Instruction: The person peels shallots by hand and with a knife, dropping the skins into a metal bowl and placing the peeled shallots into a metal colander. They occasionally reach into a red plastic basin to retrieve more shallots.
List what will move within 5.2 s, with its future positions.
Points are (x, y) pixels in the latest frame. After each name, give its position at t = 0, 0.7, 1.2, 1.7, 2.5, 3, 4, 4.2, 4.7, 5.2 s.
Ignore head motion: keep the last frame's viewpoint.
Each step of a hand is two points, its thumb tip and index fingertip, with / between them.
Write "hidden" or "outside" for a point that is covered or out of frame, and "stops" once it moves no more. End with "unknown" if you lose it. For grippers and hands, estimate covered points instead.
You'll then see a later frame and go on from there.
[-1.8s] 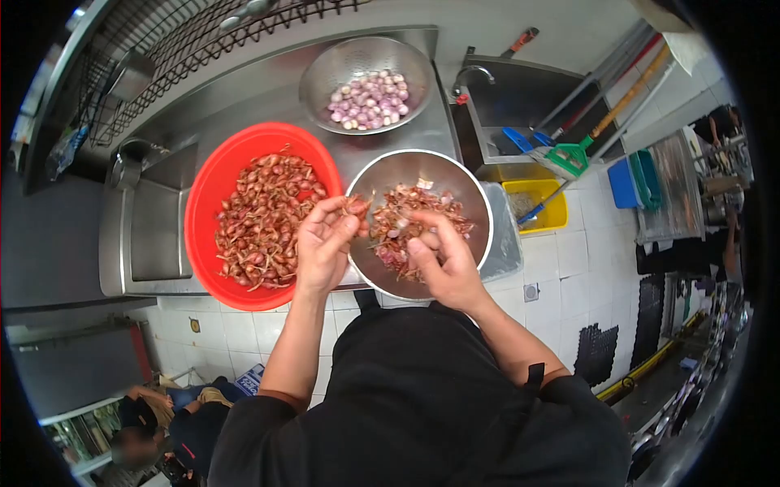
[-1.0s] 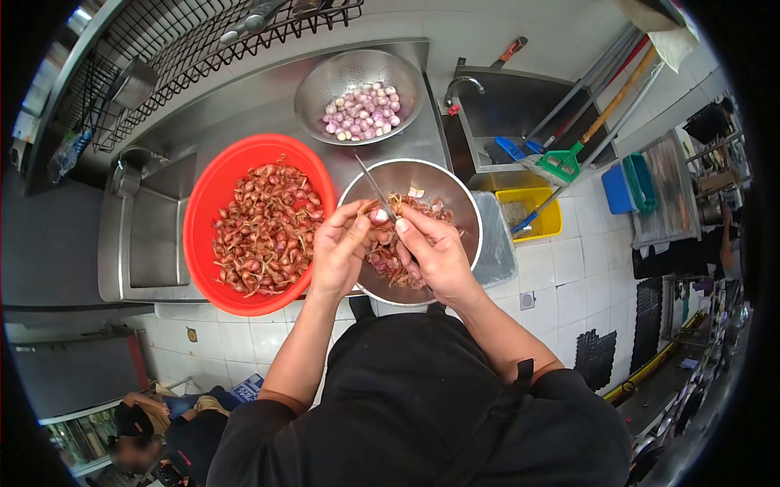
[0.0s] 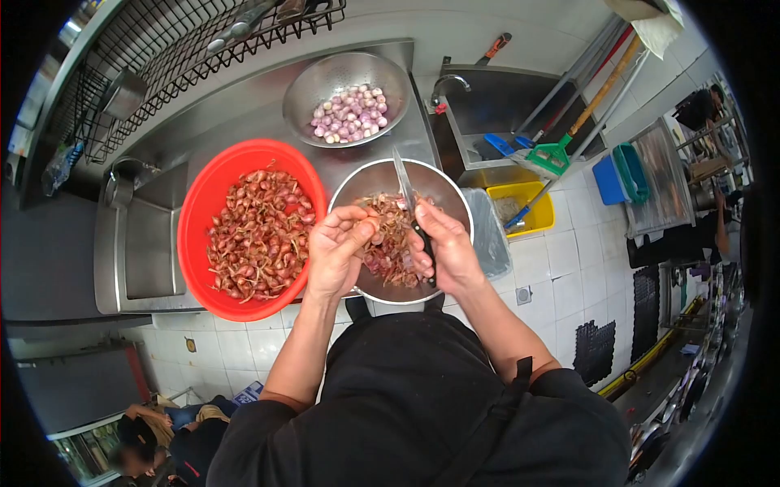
black-handled paring knife: (413, 214) (408, 214) (389, 226) (393, 206) (399, 215) (402, 218) (377, 239) (371, 233) (368, 234) (367, 224)
left hand: (366, 221)/(364, 207) (360, 219)/(359, 198) (379, 225)/(372, 207) (373, 220)/(363, 205) (355, 223)/(359, 209) (353, 224)/(357, 204) (355, 227)/(356, 213) (356, 227)/(353, 216) (356, 231)/(359, 215) (350, 226)/(358, 212)
right hand: (421, 207)/(403, 203) (419, 222)/(428, 213) (408, 234)/(401, 202) (409, 226)/(398, 204) (427, 206)/(416, 185) (414, 227)/(416, 222) (386, 243)/(376, 213) (386, 246)/(373, 217) (384, 243)/(372, 216) (388, 237)/(373, 221)

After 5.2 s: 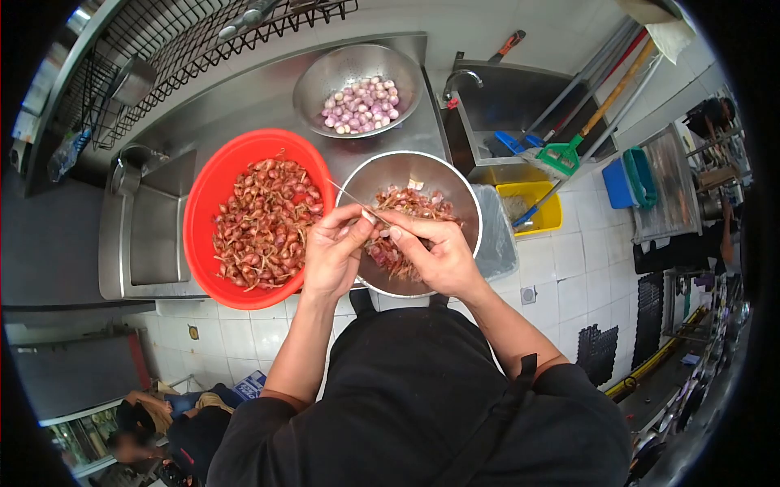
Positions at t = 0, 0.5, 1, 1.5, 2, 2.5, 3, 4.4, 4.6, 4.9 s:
black-handled paring knife: (375, 214) (376, 229) (379, 215) (395, 197) (389, 207) (377, 229) (385, 197) (392, 217) (383, 234) (377, 218)
small shallot: (368, 215) (365, 219) (370, 221) (364, 221) (368, 223) (367, 224) (364, 220) (365, 217) (369, 227) (378, 231)
left hand: (358, 216)/(366, 202) (363, 224)/(362, 209) (361, 223)/(365, 208) (356, 220)/(361, 202) (360, 223)/(365, 205) (367, 224)/(361, 211) (357, 220)/(358, 205) (367, 221)/(371, 197) (371, 228)/(365, 204) (382, 237)/(366, 220)
right hand: (397, 228)/(381, 211) (393, 241)/(380, 215) (396, 232)/(380, 217) (406, 218)/(398, 201) (402, 228)/(389, 215) (391, 245)/(385, 211) (409, 220)/(398, 200) (407, 236)/(400, 208) (398, 246)/(392, 211) (394, 240)/(389, 214)

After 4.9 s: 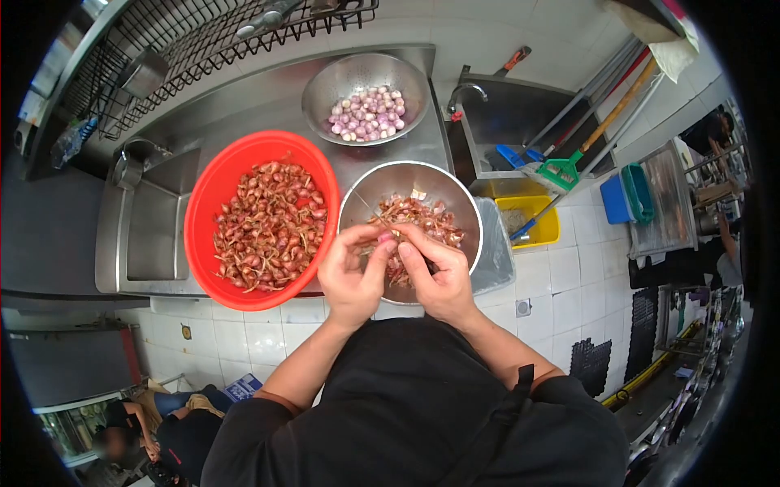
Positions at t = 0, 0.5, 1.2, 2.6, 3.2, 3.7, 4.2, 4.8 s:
black-handled paring knife: (385, 224) (425, 214) (383, 217) (429, 217) (440, 234) (392, 223) (372, 225) (370, 232)
small shallot: (385, 237) (378, 223) (378, 221) (416, 223) (424, 235) (382, 224) (366, 225) (361, 219)
left hand: (389, 243)/(374, 225) (366, 224)/(372, 207) (369, 227)/(368, 210) (416, 229)/(409, 208) (425, 238)/(414, 218) (379, 227)/(367, 202) (362, 228)/(350, 203) (355, 226)/(354, 202)
right hand: (401, 246)/(397, 222) (432, 218)/(417, 214) (400, 242)/(391, 212) (452, 233)/(436, 211) (459, 245)/(442, 218) (408, 239)/(396, 208) (388, 243)/(377, 213) (387, 248)/(379, 207)

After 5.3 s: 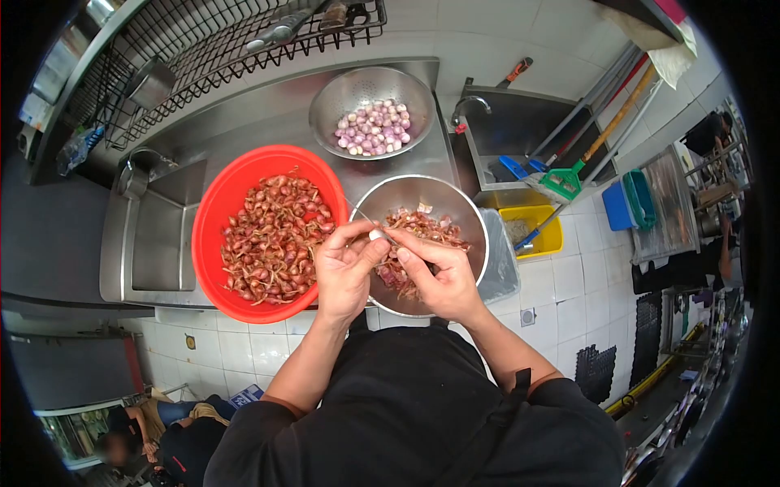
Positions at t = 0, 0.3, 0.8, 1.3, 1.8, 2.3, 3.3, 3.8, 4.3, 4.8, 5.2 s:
black-handled paring knife: (384, 235) (394, 234) (409, 221) (430, 222) (446, 214) (432, 248) (395, 236) (404, 221) (420, 226) (397, 223) (406, 213)
small shallot: (375, 235) (374, 232) (381, 227) (400, 207) (370, 151) hidden hidden hidden hidden hidden hidden
plump purple shallot: hidden hidden hidden hidden hidden hidden (381, 230) (395, 225) (377, 212) (389, 223) (401, 225)
left hand: (375, 237)/(369, 213) (372, 236)/(369, 213) (375, 231)/(371, 208) (395, 211)/(396, 189) (370, 157)/(367, 141) (285, 177)/(281, 170) (381, 233)/(378, 220) (397, 231)/(389, 222) (366, 214)/(368, 190) (387, 222)/(383, 211) (396, 228)/(389, 213)
right hand: (405, 249)/(393, 225) (411, 250)/(400, 225) (420, 234)/(411, 213) (440, 235)/(430, 208) (452, 223)/(442, 207) (431, 252)/(431, 235) (409, 251)/(403, 220) (414, 234)/(410, 208) (434, 240)/(431, 220) (414, 244)/(416, 212) (419, 226)/(418, 196)

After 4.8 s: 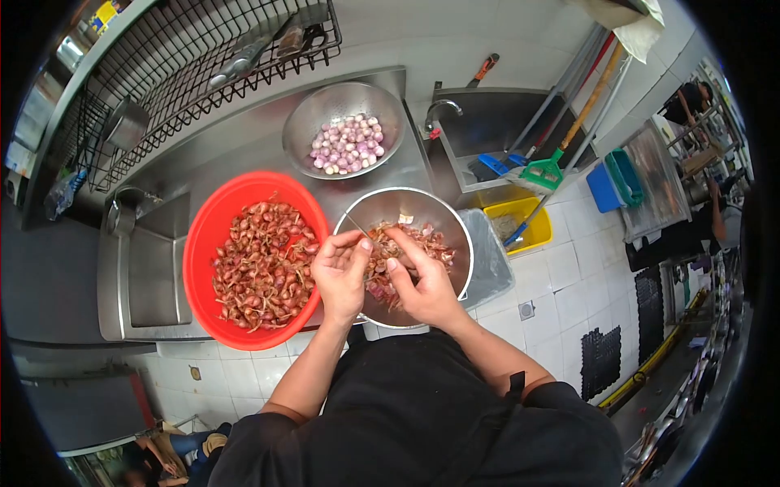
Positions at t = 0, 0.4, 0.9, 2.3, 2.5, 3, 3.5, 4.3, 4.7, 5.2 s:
black-handled paring knife: (373, 241) (380, 230) hidden (368, 259) (371, 259) (377, 254) (367, 260) (368, 260) (370, 243) (368, 242)
plump purple shallot: (366, 241) (378, 242) (380, 238) (345, 242) (358, 245) stops
left hand: (364, 240)/(359, 230) (373, 246)/(364, 232) (370, 232)/(368, 219) (347, 248)/(346, 227) (356, 251)/(355, 230) (355, 258)/(350, 232) (358, 259)/(352, 234) (353, 254)/(355, 228) stops
right hand: (392, 260)/(391, 227) (395, 242)/(390, 212) (398, 242)/(388, 230) (383, 273)/(378, 258) (387, 274)/(381, 250) (386, 267)/(372, 240) (380, 272)/(367, 240) (382, 270)/(371, 239) (385, 258)/(374, 233) (382, 255)/(368, 233)

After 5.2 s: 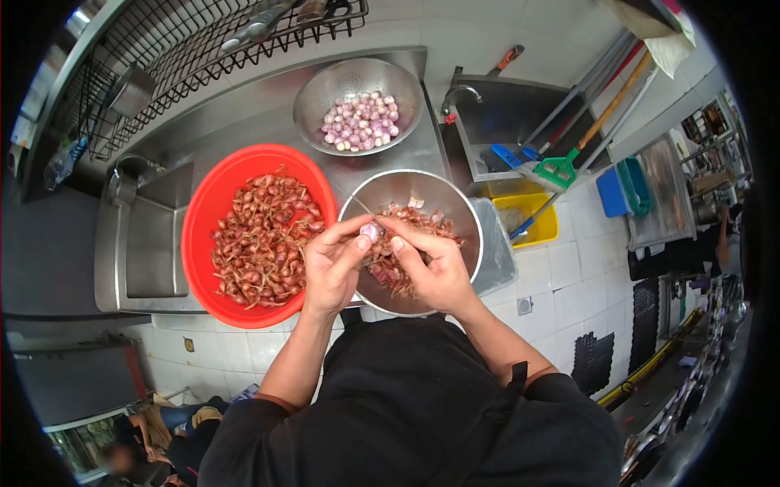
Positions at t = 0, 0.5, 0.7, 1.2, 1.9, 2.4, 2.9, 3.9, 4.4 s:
black-handled paring knife: (381, 225) (379, 242) (380, 229) (384, 242) (381, 245) (392, 235) (385, 225) (400, 228) (442, 220)
plump purple shallot: (369, 231) (366, 226) (368, 228) (370, 231) (366, 235) (361, 232) (367, 231) (376, 232) (402, 230)
left hand: (363, 236)/(368, 214) (365, 233)/(358, 209) (367, 235)/(360, 209) (370, 239)/(368, 213) (366, 243)/(361, 221) (358, 235)/(355, 211) (365, 240)/(361, 216) (368, 234)/(361, 217) (397, 233)/(396, 212)
right hand: (395, 241)/(382, 217) (392, 254)/(383, 218) (396, 249)/(386, 219) (396, 255)/(387, 220) (395, 258)/(382, 230) (400, 252)/(391, 219) (400, 243)/(387, 220) (407, 244)/(399, 217) (451, 230)/(444, 242)

